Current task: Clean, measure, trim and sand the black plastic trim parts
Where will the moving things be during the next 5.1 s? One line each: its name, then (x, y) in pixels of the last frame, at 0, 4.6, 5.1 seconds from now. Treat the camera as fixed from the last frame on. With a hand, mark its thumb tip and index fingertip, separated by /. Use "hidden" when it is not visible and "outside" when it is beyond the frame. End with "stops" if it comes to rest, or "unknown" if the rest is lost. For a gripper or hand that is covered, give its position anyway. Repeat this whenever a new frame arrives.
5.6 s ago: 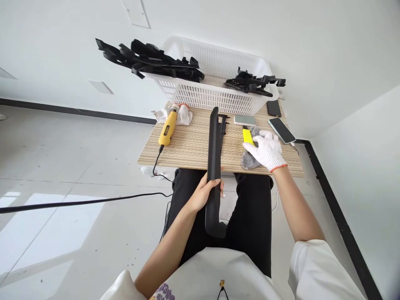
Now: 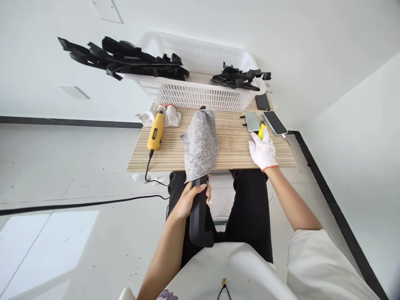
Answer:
long black plastic trim part: (199, 182) (225, 170) (222, 164)
grey cleaning cloth: (201, 145) (209, 132) (209, 132)
yellow utility knife: (262, 131) (256, 119) (256, 119)
left hand: (206, 183)/(210, 178) (208, 202)/(225, 190) (215, 184)/(223, 160)
right hand: (250, 143)/(251, 134) (212, 128)/(212, 132) (211, 128)/(213, 134)

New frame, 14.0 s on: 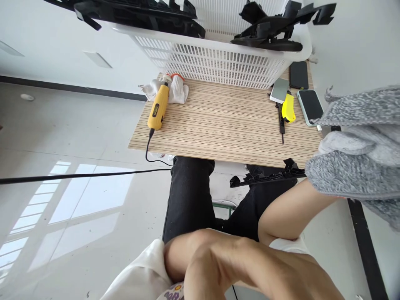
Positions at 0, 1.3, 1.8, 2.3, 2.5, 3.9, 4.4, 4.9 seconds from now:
long black plastic trim part: (266, 176) (266, 176) (266, 176) (239, 161) (232, 166) (220, 169) hidden hidden
grey cleaning cloth: hidden (346, 126) (275, 119) (206, 113) (179, 130) (204, 125) (204, 145) (200, 149)

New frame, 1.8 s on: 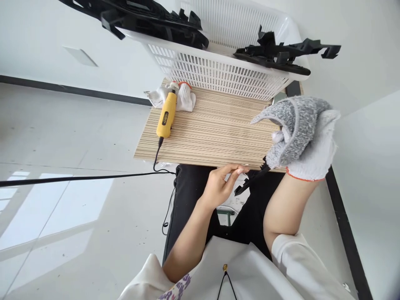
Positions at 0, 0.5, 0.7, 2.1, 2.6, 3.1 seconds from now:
long black plastic trim part: (255, 175) (241, 170) (234, 176) (230, 175) hidden hidden
grey cleaning cloth: (293, 134) (235, 128) (220, 146) (243, 141) (237, 158) (243, 164)
left hand: (241, 173)/(246, 172) (250, 175)/(251, 183) (246, 175)/(246, 186) (244, 173)/(234, 181) unknown

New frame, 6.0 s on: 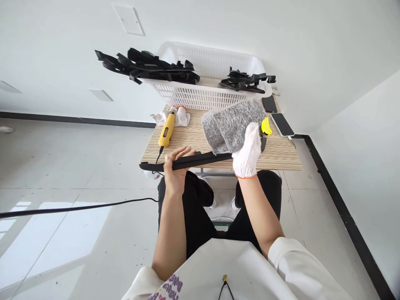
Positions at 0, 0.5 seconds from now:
long black plastic trim part: (203, 159) (222, 153)
grey cleaning cloth: (231, 125) (190, 160)
left hand: (168, 155)/(186, 149) (163, 152)/(178, 156)
right hand: (246, 129)/(238, 118) (188, 176)/(190, 172)

